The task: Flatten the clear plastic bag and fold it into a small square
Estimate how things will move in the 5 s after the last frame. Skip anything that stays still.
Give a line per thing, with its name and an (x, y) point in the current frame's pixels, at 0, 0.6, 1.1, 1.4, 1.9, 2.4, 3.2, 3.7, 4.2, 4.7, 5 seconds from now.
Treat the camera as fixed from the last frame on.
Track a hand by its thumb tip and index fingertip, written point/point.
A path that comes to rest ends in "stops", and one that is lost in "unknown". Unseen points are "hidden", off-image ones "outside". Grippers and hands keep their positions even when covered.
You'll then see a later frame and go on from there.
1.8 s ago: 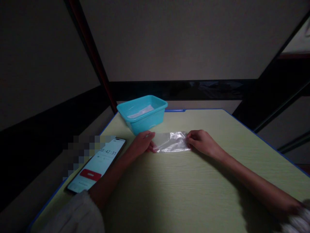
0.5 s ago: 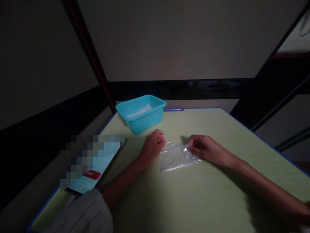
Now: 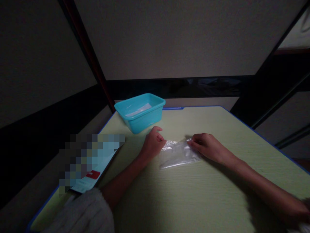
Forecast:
clear plastic bag: (179, 153) (178, 154) (179, 154) (180, 154) (180, 153) (181, 155) (177, 153) (174, 151) (176, 152) (175, 148) (175, 147)
left hand: (164, 142)/(163, 132) (160, 142)/(163, 133) (181, 156)/(183, 143) (183, 160)/(179, 144) (179, 164)/(174, 145) (172, 157)/(170, 142) (163, 146)/(166, 134) (166, 148)/(169, 134) (162, 147)/(165, 131) (173, 158)/(176, 161) (176, 166)/(174, 164)
right hand: (188, 142)/(194, 149) (195, 141)/(190, 142) (180, 157)/(173, 143) (180, 159)/(176, 143) (184, 159)/(180, 141) (191, 149)/(183, 139) (200, 155)/(191, 159) (193, 171)/(178, 169) (198, 162)/(187, 165) (188, 167)/(186, 167) (188, 163)/(185, 164)

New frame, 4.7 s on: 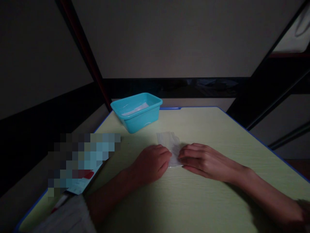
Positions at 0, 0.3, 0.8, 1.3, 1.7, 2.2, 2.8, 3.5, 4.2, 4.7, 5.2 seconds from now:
left hand: (168, 158)/(171, 160) (171, 165)/(170, 164) (172, 168)/(174, 161) (176, 181)/(182, 163) (175, 186)/(182, 161) (174, 178)/(179, 153) (170, 163)/(178, 154) (166, 158)/(174, 153) (161, 146)/(163, 151) (161, 143)/(160, 139) (161, 140)/(158, 133)
right hand: (183, 167)/(182, 166) (183, 163)/(180, 164) (185, 165)/(184, 167) (185, 164)/(185, 166) (185, 163)/(186, 164) (185, 162)/(185, 164) (184, 166)/(182, 161) (184, 159)/(180, 158) (179, 141)/(181, 144) (179, 139)/(178, 138) (174, 146)/(171, 140)

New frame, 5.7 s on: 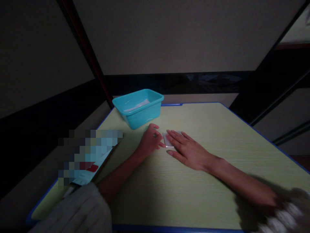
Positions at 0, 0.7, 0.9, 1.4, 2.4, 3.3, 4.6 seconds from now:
clear plastic bag: (169, 140) (170, 140) (173, 144) (172, 144) (174, 139) (177, 139) (177, 143)
left hand: (160, 136)/(159, 130) (165, 139)/(168, 131) (174, 150)/(175, 135) (176, 153)/(172, 137) (176, 154)/(173, 137) (168, 141)/(171, 143) (167, 135)/(169, 139)
right hand: (168, 153)/(165, 136) (167, 158)/(168, 134) (169, 158)/(169, 134) (170, 158)/(167, 135) (181, 146)/(176, 144) (185, 135)/(185, 139) (180, 148)/(173, 139)

